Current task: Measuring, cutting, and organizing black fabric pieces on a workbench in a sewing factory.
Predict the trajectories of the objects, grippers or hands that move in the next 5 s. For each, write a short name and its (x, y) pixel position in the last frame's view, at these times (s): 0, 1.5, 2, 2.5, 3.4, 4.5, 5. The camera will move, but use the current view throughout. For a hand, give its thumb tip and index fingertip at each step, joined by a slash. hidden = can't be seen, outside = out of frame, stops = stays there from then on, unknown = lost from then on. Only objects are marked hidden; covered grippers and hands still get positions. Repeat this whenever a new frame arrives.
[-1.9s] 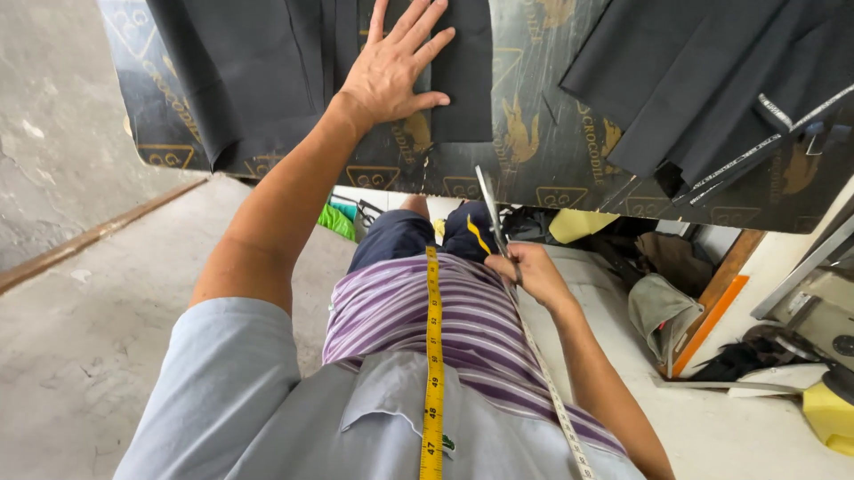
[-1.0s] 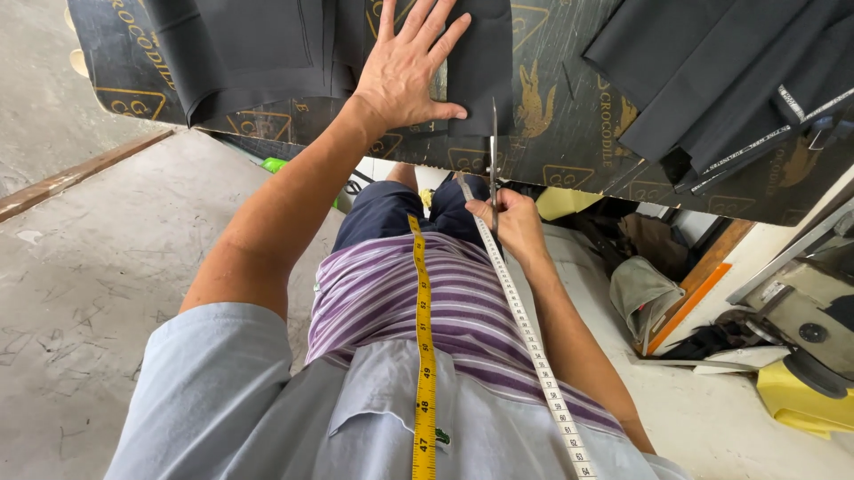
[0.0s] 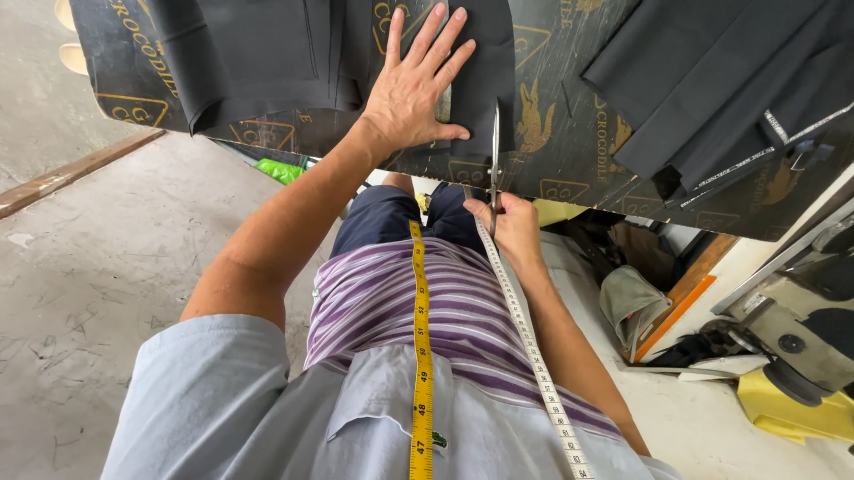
metal tailor's scissors: (494, 168) (495, 101) (494, 80) (507, 80) (497, 121) (514, 100) (523, 98)
small curved black fabric piece: (482, 77) (479, 69) (477, 71) (467, 84) (453, 78) (445, 84) (443, 81)
left hand: (466, 138)/(476, 39) (470, 117)/(471, 47) (468, 117)/(468, 54) (450, 128)/(467, 58) (454, 96)/(456, 50) (437, 102)/(458, 60) (437, 103)/(457, 60)
right hand: (465, 202)/(492, 220) (462, 138)/(491, 165) (462, 117)/(499, 144) (481, 120)/(512, 141) (488, 157)/(504, 178) (496, 142)/(529, 157) (510, 142)/(552, 154)

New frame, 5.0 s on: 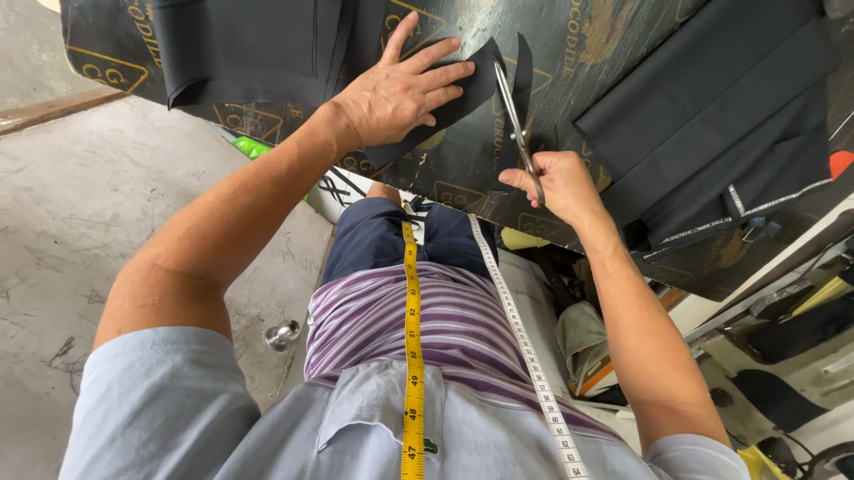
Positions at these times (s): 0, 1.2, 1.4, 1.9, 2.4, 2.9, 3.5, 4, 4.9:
metal tailor's scissors: (518, 135) (452, 205) (493, 193) (582, 213) (628, 252) (663, 177) (539, 177) (541, 168) (560, 136)
small curved black fabric piece: (443, 100) (340, 8) outside stops
small curved black fabric piece: hidden hidden (777, 390) (777, 390) (777, 396) (521, 162) (525, 28) (515, 36) (481, 67)
left hand: (434, 122)/(461, 85) outside outside (790, 368)/(792, 336) (780, 409)/(758, 382) (523, 169)/(502, 170) (478, 52)/(456, 2) (472, 91)/(455, 59) (447, 123)/(428, 116)
right hand: (499, 175)/(537, 194) (447, 241)/(475, 246) (475, 224)/(493, 236) (554, 269)/(554, 280) (613, 273)/(606, 284) (627, 193)/(624, 212) (502, 196)/(505, 223) (505, 186)/(515, 212) (482, 154)/(460, 164)

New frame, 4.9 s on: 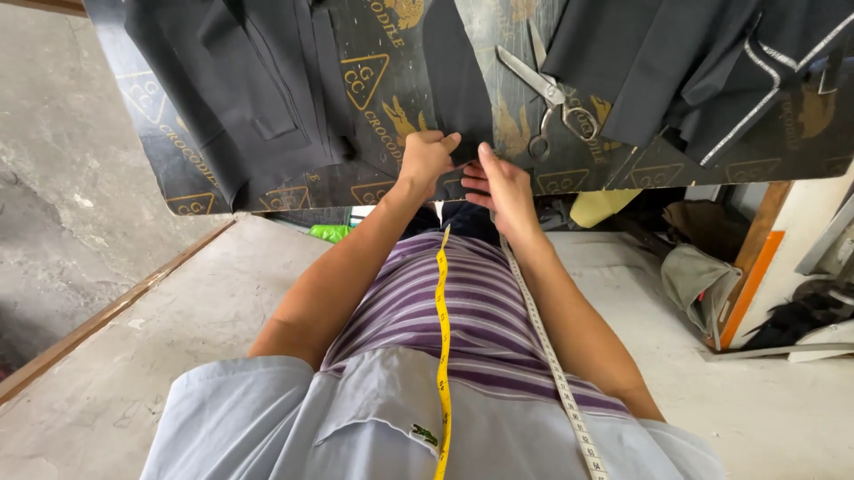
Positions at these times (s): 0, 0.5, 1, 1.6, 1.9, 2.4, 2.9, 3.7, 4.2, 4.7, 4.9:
metal tailor's scissors: (554, 97) (554, 97) (554, 97) (554, 97) (554, 97) (544, 128) (500, 207) (501, 192) (495, 172) (486, 152) (480, 136)
small curved black fabric piece: (459, 77) (459, 90) (464, 98) (462, 97) (460, 96) (462, 99) (459, 99) (456, 99) (456, 95) stops
left hand: (457, 136)/(442, 139) (459, 81)/(434, 93) (445, 36)/(439, 37) (438, 42)/(436, 33) (439, 41)/(419, 47) (462, 152)/(454, 90) (459, 157)/(453, 86) stops
right hand: (482, 142)/(475, 161) (478, 153)/(480, 166) (481, 156)/(491, 186) (477, 160)/(489, 186) (547, 134)/(563, 120) (548, 182)/(537, 169) (493, 243)/(511, 250) (487, 231)/(513, 239) (478, 210)/(505, 221) (466, 190)/(498, 204) (460, 178)/(494, 187)

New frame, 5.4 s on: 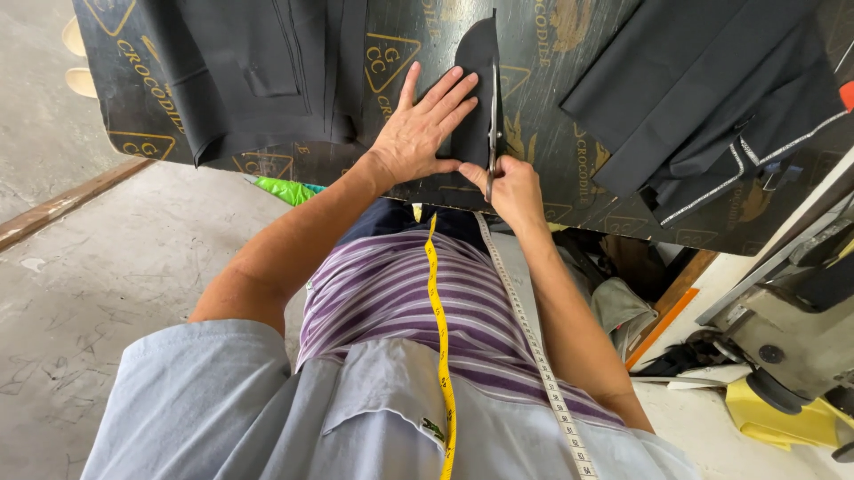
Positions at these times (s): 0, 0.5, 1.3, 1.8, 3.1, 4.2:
metal tailor's scissors: (494, 133) (492, 113) (552, 98) (559, 101) (648, 239) (798, 207)
small curved black fabric piece: (476, 99) (477, 97) (478, 93) (293, 24) (271, 3) (271, 3)
large black fabric with white selvedge: (697, 101) (697, 101) (697, 101) (697, 101) (697, 101) (808, 122)
left hand: (462, 167)/(477, 96) (461, 169)/(474, 96) (490, 135)/(475, 108) (287, 51)/(263, 9) (282, 85)/outside (680, 137)/(697, 120)
right hand: (461, 168)/(493, 188) (460, 144)/(489, 169) (525, 144)/(544, 149) (534, 147)/(544, 145) (612, 260)/(611, 257) (702, 188)/(761, 150)

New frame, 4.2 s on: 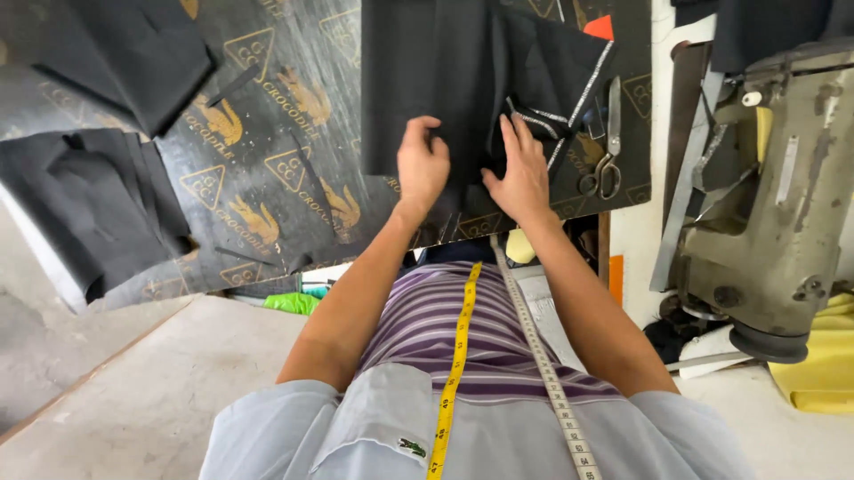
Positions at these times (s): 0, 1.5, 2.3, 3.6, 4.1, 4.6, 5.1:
large black fabric with white selvedge: (467, 93) (363, 162) (352, 158) (340, 173) (345, 183) (345, 167) (354, 162)
left hand: (432, 144)/(433, 126) (191, 220)/(164, 214) (164, 197)/(143, 178) (328, 270)/(289, 231) (258, 282)/(265, 272) (206, 239)/(203, 235) (201, 202)/(197, 207)
right hand: (490, 172)/(503, 122) (521, 162)/(549, 135) (543, 63)/(547, 53) (498, 235)/(503, 176) (531, 227)/(523, 217) (535, 183)/(544, 182) (527, 159)/(540, 171)

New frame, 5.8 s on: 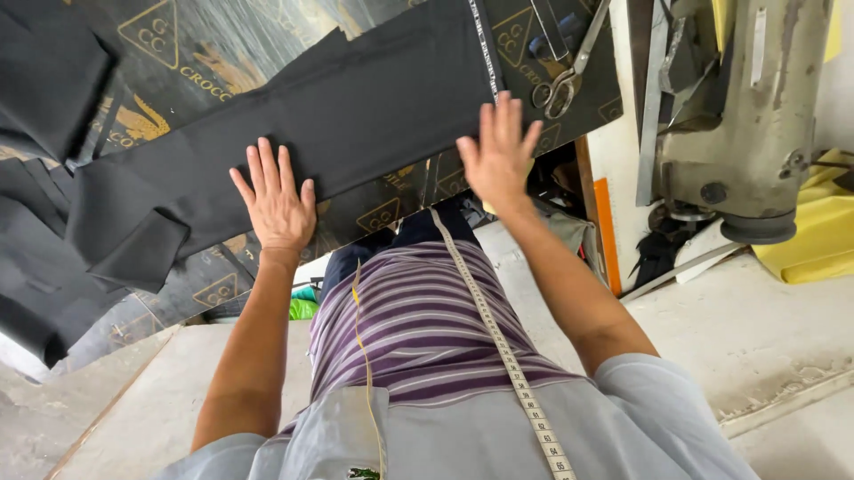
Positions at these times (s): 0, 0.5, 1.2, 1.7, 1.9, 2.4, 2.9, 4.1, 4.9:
orange tailor's chalk: outside outside outside outside outside (490, 125) (484, 130) (403, 145) (609, 73)
yellow and white measuring tape: (490, 327) (528, 250) (523, 207) (515, 219) (519, 216) (473, 225) (437, 233) (399, 251) (480, 277)
left hand: (311, 181)/(283, 147) (468, 176)/(470, 207) (475, 113)/(477, 121) (468, 115)/(460, 120) (467, 117)/(459, 123) (434, 127)/(428, 131) (407, 156)/(385, 147) (383, 142)/(372, 139) (452, 199)/(443, 197)
right hand: (462, 137)/(486, 101) (470, 199)/(472, 210) (541, 77)/(538, 80) outside outside (484, 122)/(492, 117) (477, 126)/(485, 128) (392, 140)/(402, 148) (588, 85)/(607, 78)

